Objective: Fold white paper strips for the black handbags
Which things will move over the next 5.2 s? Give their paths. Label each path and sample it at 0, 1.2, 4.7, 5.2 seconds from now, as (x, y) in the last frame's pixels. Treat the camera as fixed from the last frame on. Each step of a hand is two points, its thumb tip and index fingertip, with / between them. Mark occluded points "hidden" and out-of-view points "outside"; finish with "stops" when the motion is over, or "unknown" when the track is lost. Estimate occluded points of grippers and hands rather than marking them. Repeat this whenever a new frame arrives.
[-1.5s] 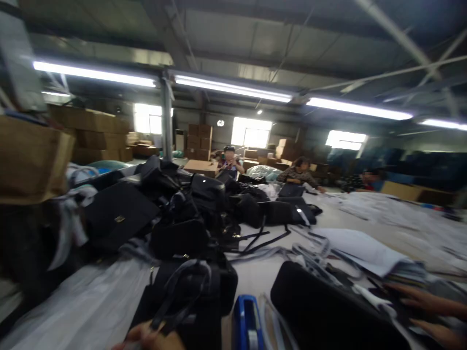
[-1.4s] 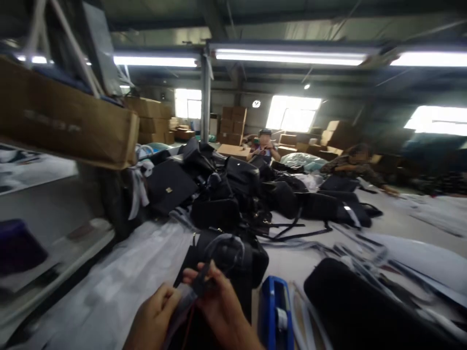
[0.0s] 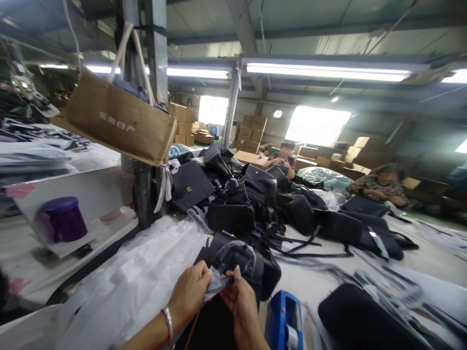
black handbag with gold zipper: (230, 297) (230, 300) (216, 300) (223, 294)
clear plastic strap sleeve: (217, 282) (220, 278) (170, 268) (252, 217)
right hand: (236, 267)/(226, 275) (231, 267)/(220, 266) (243, 287)/(230, 280) (248, 260)/(245, 266)

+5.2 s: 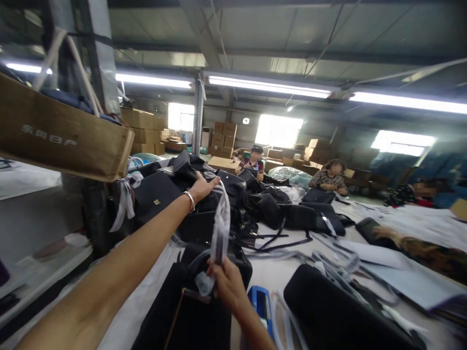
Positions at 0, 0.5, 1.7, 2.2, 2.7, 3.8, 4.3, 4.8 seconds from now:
black handbag with gold zipper: (198, 306) (205, 299) outside outside outside outside (154, 331) (154, 331)
clear plastic strap sleeve: (221, 222) (236, 233) (225, 250) stops
white paper sheet: hidden hidden hidden outside outside outside (169, 338) outside
left hand: (216, 183)/(214, 183) (214, 259)/(217, 258) outside outside outside outside/(131, 347) outside outside
right hand: (215, 264)/(212, 271) (223, 234)/(226, 232) outside unknown

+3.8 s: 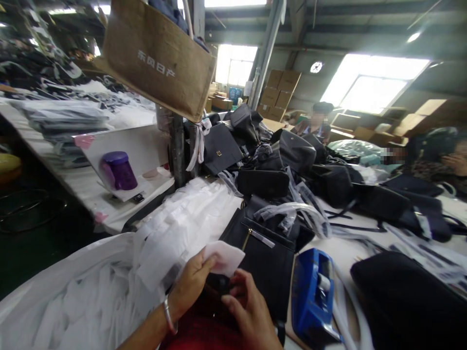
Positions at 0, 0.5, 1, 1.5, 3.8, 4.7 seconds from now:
black handbag with gold zipper: (259, 258) (276, 242) stops
white paper sheet: (223, 258) (248, 254) (236, 256) (235, 254) (236, 251) (238, 248)
left hand: (218, 253)/(224, 248) (216, 301)/(235, 298) (225, 261)/(229, 257) (227, 249)/(230, 246) (237, 239)/(239, 235) (243, 245)/(246, 239)
right hand: (228, 298)/(233, 274) (256, 265)/(254, 261) (241, 260)/(237, 255) (248, 251)/(238, 249) (243, 259)/(236, 262) (245, 250)/(247, 246)

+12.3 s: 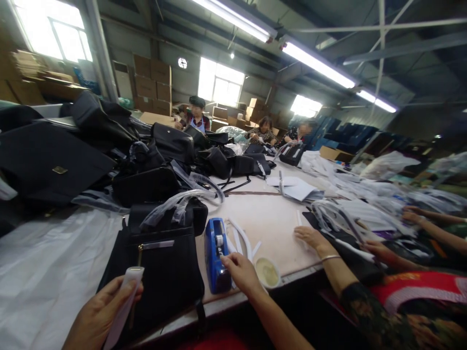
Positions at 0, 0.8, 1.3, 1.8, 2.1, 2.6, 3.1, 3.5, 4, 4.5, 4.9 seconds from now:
white paper sheet: (126, 301) (126, 302) (120, 302) (120, 293) (119, 294) (92, 301) (97, 306) (103, 308) (93, 315) (89, 322) (94, 315)
left hand: (136, 282)/(138, 281) (133, 279)/(138, 277) (134, 277)/(140, 285) (133, 277)/(142, 283) (129, 279)/(139, 285) (100, 282)/(114, 282) (108, 279)/(119, 274) (116, 279)/(115, 275) (88, 296)/(107, 284) (80, 320)/(105, 301) (96, 313)/(111, 298)
right hand: (224, 258)/(226, 267) (228, 278)/(233, 287) (168, 294)/(168, 304) (146, 277)/(132, 275) (143, 274)/(136, 266) (114, 274)/(117, 271) (108, 274)/(114, 275) (109, 270)/(122, 271) (101, 325)/(104, 314) (98, 321)/(101, 323) (110, 314)/(106, 318)

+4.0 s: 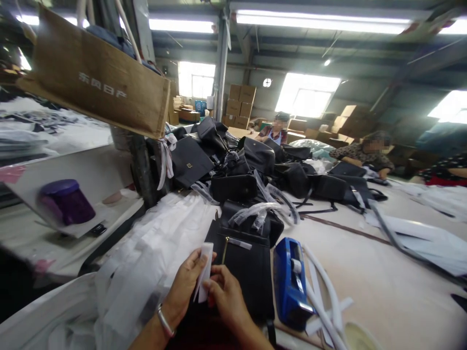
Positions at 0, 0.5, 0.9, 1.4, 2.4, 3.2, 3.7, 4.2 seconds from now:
left hand: (207, 255)/(213, 253) (202, 269)/(212, 265) (207, 270)/(212, 265) (217, 266)/(219, 269) unknown
right hand: (207, 281)/(208, 274) (208, 277)/(208, 279) (211, 276)/(209, 277) (221, 277)/(218, 278) (312, 285)/(313, 294) (312, 312)/(312, 329) (276, 319)/(275, 333) (212, 272)/(208, 278)

